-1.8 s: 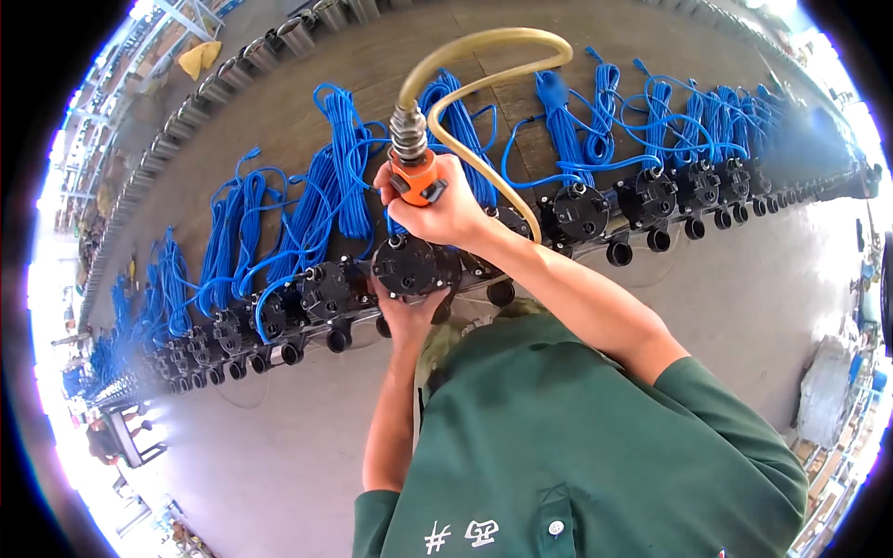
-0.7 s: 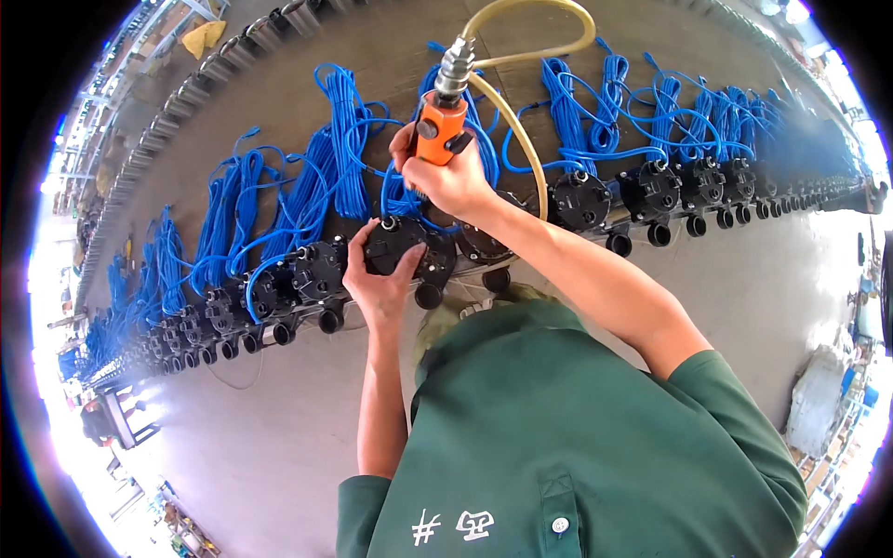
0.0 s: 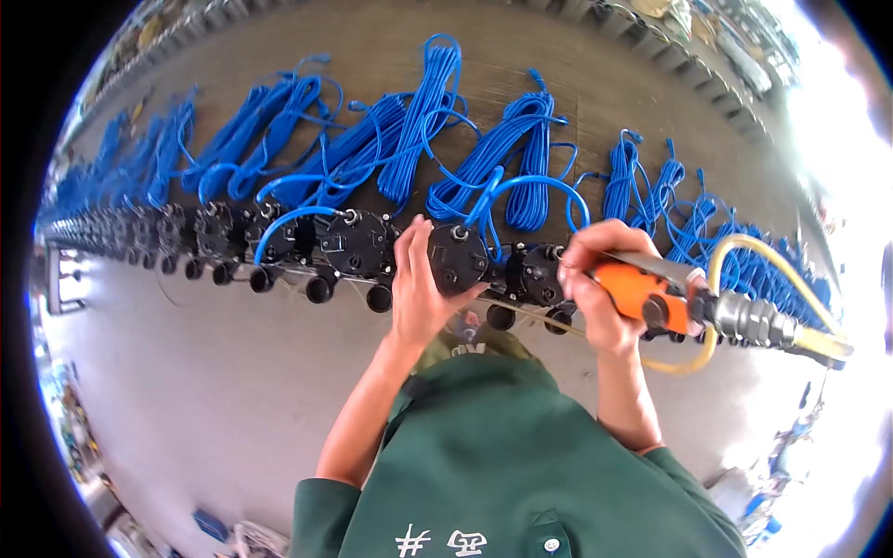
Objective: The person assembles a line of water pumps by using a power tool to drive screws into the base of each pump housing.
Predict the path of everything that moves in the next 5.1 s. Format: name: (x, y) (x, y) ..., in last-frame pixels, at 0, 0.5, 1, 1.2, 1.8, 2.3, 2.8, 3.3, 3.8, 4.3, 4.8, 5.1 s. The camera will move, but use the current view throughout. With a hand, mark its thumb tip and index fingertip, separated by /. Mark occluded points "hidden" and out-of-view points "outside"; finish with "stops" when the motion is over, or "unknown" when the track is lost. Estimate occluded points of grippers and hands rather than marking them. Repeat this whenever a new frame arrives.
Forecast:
orange pneumatic screwdriver: (642, 294) (643, 315) (663, 389) (656, 402) (631, 409) (646, 404) (699, 358) (634, 304) (576, 262) (716, 355) (710, 361) (686, 322)
yellow air hose: (709, 342) (711, 369) (710, 424) (698, 442) (679, 457) (696, 444) (746, 394) (710, 325) (658, 279) (786, 364) (760, 374) (744, 349)
left hand: (477, 280)/(435, 233) (514, 313)/(516, 298) (498, 230)/(499, 215) (487, 250)/(480, 239) (502, 252)/(504, 245) (477, 202)/(483, 192) (488, 310)/(484, 293) (490, 284)/(488, 276) (491, 288)/(490, 281) (486, 336)/(484, 323) (518, 257)/(529, 265) (514, 263)/(528, 274)
right hand: (574, 279)/(585, 238) (588, 292)/(605, 263) (621, 365)/(642, 346) (621, 375)/(643, 357) (602, 384)/(625, 365) (614, 378)/(639, 357) (651, 342)/(669, 314) (577, 308)/(577, 269) (521, 280)/(522, 255) (667, 325)/(686, 298) (667, 334)/(687, 321) (642, 286)/(663, 269)

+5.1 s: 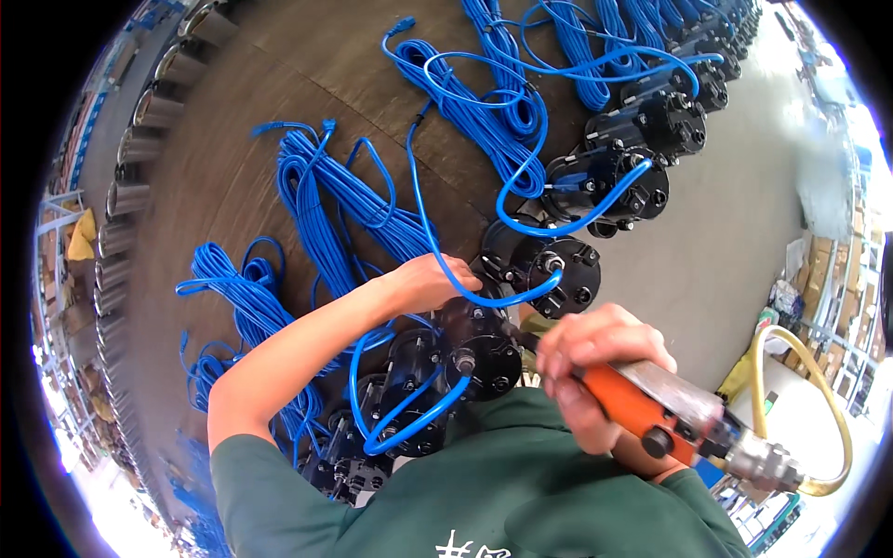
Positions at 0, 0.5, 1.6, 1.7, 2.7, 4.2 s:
orange pneumatic screwdriver: (645, 407) (560, 373) hidden hidden (816, 456) (547, 411)
yellow air hose: (758, 398) (679, 377) (598, 484) (601, 473) (641, 454) (668, 410)
black water pump with blue cable: (483, 360) (483, 360) (483, 360) (483, 360) (483, 360) (470, 391)
left hand: (455, 295)/(475, 286) (454, 286)/(464, 279) (430, 320)/(433, 312) (422, 316)/(426, 308) (537, 316)/(535, 310) (506, 324)/(453, 366)
right hand: (561, 375)/(569, 352) (490, 350)/(479, 314) (422, 436)/(412, 423) (427, 434)/(417, 421) unknown

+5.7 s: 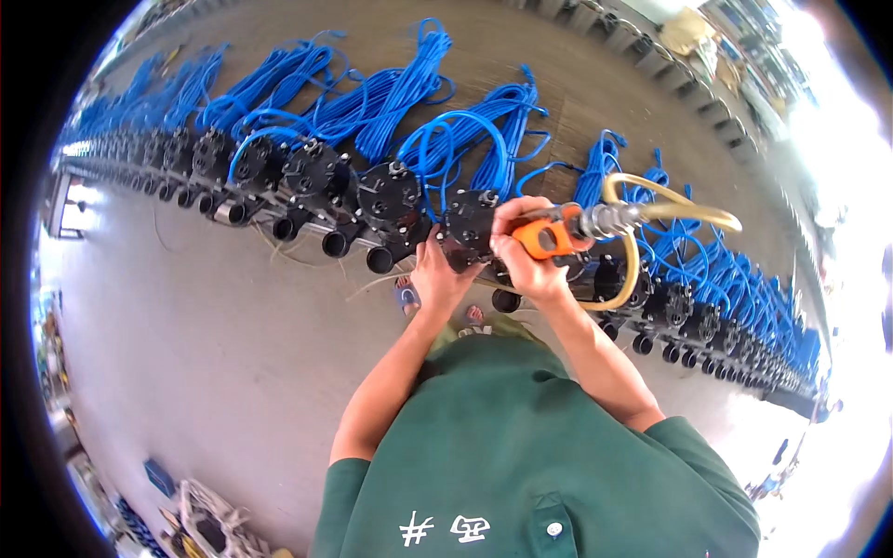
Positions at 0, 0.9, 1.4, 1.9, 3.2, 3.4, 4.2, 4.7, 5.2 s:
orange pneumatic screwdriver: (548, 234) (519, 156) (468, 126) (793, 254) (683, 300) (630, 276) (644, 287) (694, 297) (672, 254)
yellow air hose: (632, 272) (605, 182) (558, 171) (688, 305) (755, 359) (736, 325) (722, 306) (756, 299) (744, 272)
black water pump with blue cable: (472, 223) (424, 207) (470, 224) (477, 223) stops
left hand: (479, 264)/(437, 227) (494, 275)/(457, 216) (475, 255)/(430, 227) (368, 437)/(370, 431) (499, 276)/(497, 269) (499, 276)/(499, 267) (510, 247)/(513, 239) (535, 246)/(532, 249) (528, 258)/(530, 256)
right hand: (501, 237)/(506, 216) (468, 159)/(477, 137) (441, 139)/(439, 115) (788, 221)/(790, 219) (631, 285)/(648, 251) (579, 267)/(587, 238) (612, 268)/(617, 249) (641, 278)/(663, 266) (630, 231)/(649, 224)

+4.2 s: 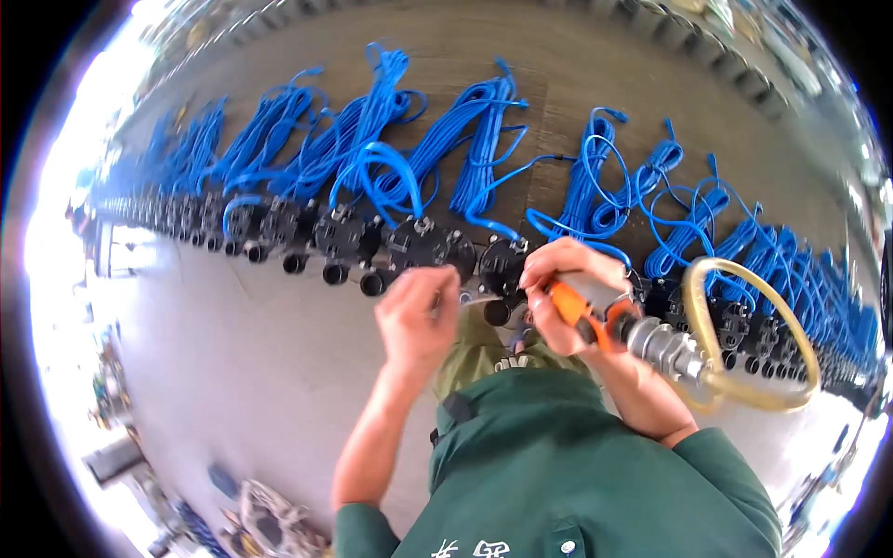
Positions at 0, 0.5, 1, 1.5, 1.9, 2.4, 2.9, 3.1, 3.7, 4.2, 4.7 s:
orange pneumatic screwdriver: (583, 314) (637, 332) (623, 268) (610, 259) (559, 228) (531, 226) (545, 210) (543, 208) (543, 201) (540, 176) (534, 181)
yellow air hose: (702, 335) (743, 331) (725, 289) (640, 300) (662, 261) (633, 260) (631, 228) (632, 219) (682, 236) (678, 195) (670, 196)
left hand: (455, 271)/(457, 263) (523, 255)/(521, 257) (519, 267)/(523, 265) (495, 252)/(500, 251) (493, 256)/(494, 252) (496, 257)/(497, 254) (505, 259)/(499, 252) (504, 257)/(498, 251) (495, 143)/(492, 137) (482, 281)/(499, 277) (512, 270)/(514, 250)
right hand: (543, 292)/(537, 272) (575, 304)/(604, 287) (576, 239)/(604, 227) (568, 237)/(598, 218) (512, 216)/(523, 189) (496, 218)/(494, 190) (495, 217)/(506, 189) (494, 214)/(505, 189) (492, 215)/(489, 189) (501, 190)/(493, 161) (500, 198)/(491, 169)

